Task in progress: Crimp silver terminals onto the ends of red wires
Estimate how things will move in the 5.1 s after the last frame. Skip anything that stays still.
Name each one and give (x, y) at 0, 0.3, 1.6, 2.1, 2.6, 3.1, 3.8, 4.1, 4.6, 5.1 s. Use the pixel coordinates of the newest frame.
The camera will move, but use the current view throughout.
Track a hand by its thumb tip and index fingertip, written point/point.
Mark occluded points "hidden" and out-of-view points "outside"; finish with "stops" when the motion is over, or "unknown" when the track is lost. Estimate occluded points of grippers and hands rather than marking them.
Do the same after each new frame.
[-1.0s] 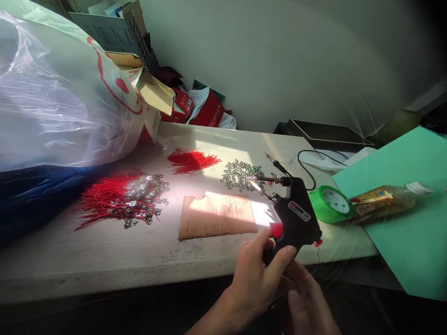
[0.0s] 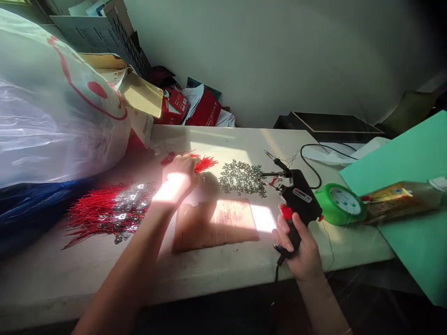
black soldering gun with red trigger: (299, 204) (300, 202) (303, 205) (304, 202) (304, 202) (304, 202) (310, 202) stops
left hand: (197, 172)/(198, 168) (195, 173)/(195, 179) (201, 183)/(201, 186) (223, 218)/(225, 222) (232, 220)/(232, 221) (229, 220)/(229, 220) (240, 186)/(242, 182) (239, 183)/(242, 185) (241, 184)/(244, 185) (247, 191)/(246, 196)
right hand: (291, 214)/(279, 208) (294, 216)/(282, 211) (295, 214)/(287, 213) (296, 214)/(286, 211) (296, 216)/(287, 211) (297, 216)/(287, 211) stops

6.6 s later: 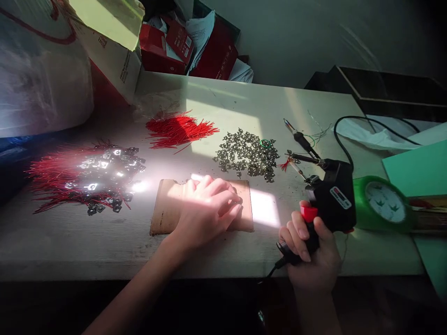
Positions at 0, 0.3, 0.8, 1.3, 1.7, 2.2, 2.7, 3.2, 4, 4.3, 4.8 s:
black soldering gun with red trigger: (332, 203) (334, 206) (337, 212) (330, 210) (299, 219) (283, 207) (282, 206) (282, 207) (293, 216) (285, 207) (279, 208)
short red wire: hidden hidden hidden (204, 203) (216, 208) (216, 206) (216, 206) (216, 207) (214, 209) stops
left hand: (236, 202)/(236, 203) (220, 202)/(217, 204) (203, 203)/(200, 210) (191, 211)/(199, 208) (198, 214)/(206, 211) stops
right hand: (313, 215)/(303, 207) (311, 219)/(299, 211) (310, 223)/(297, 220) (304, 223)/(291, 213) (287, 236)/(270, 238) (270, 224)/(258, 232) (267, 225)/(255, 230) (267, 225)/(257, 232) (279, 234)/(267, 236) (268, 224)/(258, 228) (263, 224)/(254, 235)

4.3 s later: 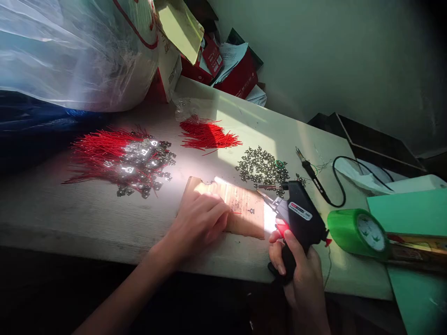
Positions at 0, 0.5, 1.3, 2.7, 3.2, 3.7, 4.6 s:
black soldering gun with red trigger: (300, 220) (295, 220) (295, 217) (298, 220) (298, 220) (314, 235) (296, 267)
left hand: (224, 214)/(228, 214) (224, 213)/(228, 213) (224, 214)/(228, 213) (216, 218)/(220, 218) (216, 218)/(221, 217) (219, 218)/(225, 217) (225, 214)/(228, 215)
right hand: (286, 232)/(272, 236) (281, 232)/(268, 241) (285, 231)/(273, 238) (295, 231)/(278, 245) (295, 232)/(277, 245) (303, 250)/(280, 261) (274, 281)/(260, 289)

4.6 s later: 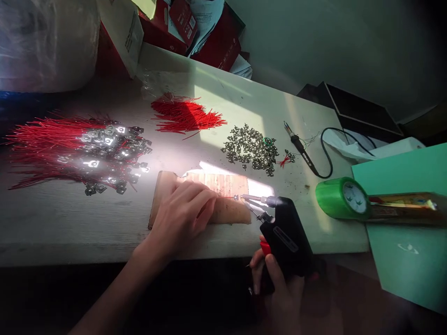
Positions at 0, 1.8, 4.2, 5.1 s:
left hand: (212, 201)/(215, 201) (212, 200)/(215, 202) (222, 208)/(225, 211) (214, 208)/(217, 210)

